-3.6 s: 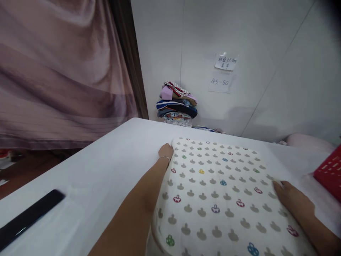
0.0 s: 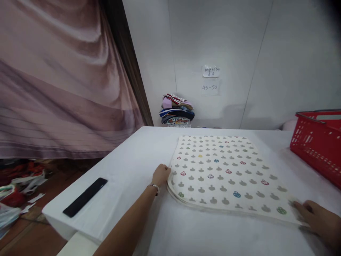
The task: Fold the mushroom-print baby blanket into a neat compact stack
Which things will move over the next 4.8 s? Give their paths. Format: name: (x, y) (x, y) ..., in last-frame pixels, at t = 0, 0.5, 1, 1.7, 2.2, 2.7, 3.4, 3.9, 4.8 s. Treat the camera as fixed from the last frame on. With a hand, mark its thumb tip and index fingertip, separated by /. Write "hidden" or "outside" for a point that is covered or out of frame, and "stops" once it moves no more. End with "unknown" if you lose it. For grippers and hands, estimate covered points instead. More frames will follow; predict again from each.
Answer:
white mushroom-print baby blanket: (221, 162) (220, 162) (220, 163) (219, 165) (213, 164) (213, 162) (213, 162) (216, 160) (217, 159)
left hand: (170, 169)/(169, 174) (172, 164)/(171, 169) (172, 170)/(171, 170) (168, 172)/(169, 176) (172, 173)/(174, 174) (170, 167)/(171, 167) (172, 165)/(173, 166) (176, 159)/(175, 156) (174, 157)/(172, 153)

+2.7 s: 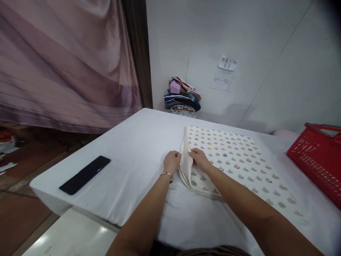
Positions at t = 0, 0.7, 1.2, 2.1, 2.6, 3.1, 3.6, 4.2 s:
left hand: (180, 155)/(180, 155) (181, 153)/(182, 154) (185, 147)/(184, 144) (182, 145)/(180, 141) (180, 144)/(180, 140) (185, 146)/(181, 141) (184, 148)/(180, 142) (181, 157)/(179, 149)
right hand: (188, 153)/(190, 154) (188, 152)/(187, 152) (204, 157)/(204, 152) (204, 156)/(205, 149) (193, 147)/(195, 142) (190, 141)/(188, 140) (189, 144)/(185, 143) (185, 148)/(181, 144)

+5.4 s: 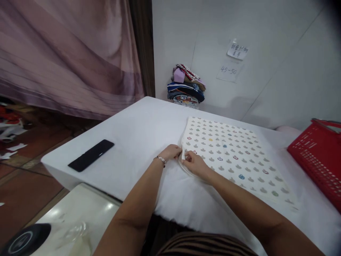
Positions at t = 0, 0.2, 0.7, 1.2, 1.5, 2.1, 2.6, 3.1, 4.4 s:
right hand: (182, 161)/(184, 159) (181, 163)/(183, 159) (183, 161)/(180, 159) (184, 162)/(182, 156) (180, 162)/(179, 160) (235, 182)/(234, 185) (285, 190)/(280, 189) (280, 189)/(286, 193) (184, 140)/(186, 143)

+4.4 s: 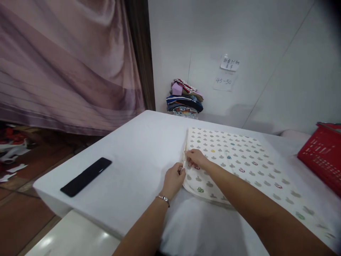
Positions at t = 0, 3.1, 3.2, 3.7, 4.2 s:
white mushroom-print baby blanket: (231, 159) (224, 159) (224, 161) (223, 161) (225, 163)
right hand: (185, 153)/(188, 157) (250, 223)/(247, 199) (233, 236)/(229, 214) (227, 218)/(223, 224) (232, 219)/(216, 221)

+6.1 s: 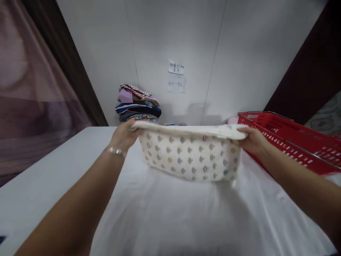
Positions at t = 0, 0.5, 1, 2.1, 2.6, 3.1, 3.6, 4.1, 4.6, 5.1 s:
white mushroom-print baby blanket: (189, 149) (187, 92) (183, 156) (182, 159) stops
left hand: (135, 121)/(135, 118) (110, 53)/(117, 42) (138, 200)/(135, 191) unknown
right hand: (238, 130)/(231, 127) (258, 90)/(245, 94) (231, 184)/(225, 179) (209, 145)/(209, 147) unknown

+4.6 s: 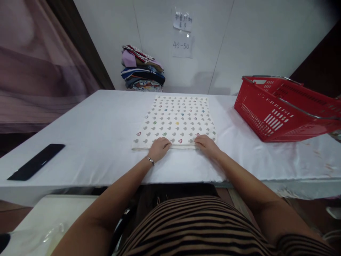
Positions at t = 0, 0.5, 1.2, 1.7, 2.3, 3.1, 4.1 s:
right hand: (197, 143)/(193, 144) (197, 146)/(193, 147) (195, 149)/(192, 149) (203, 147)/(196, 144) (203, 140)/(197, 139) (204, 141)/(202, 140) (207, 143)/(203, 143)

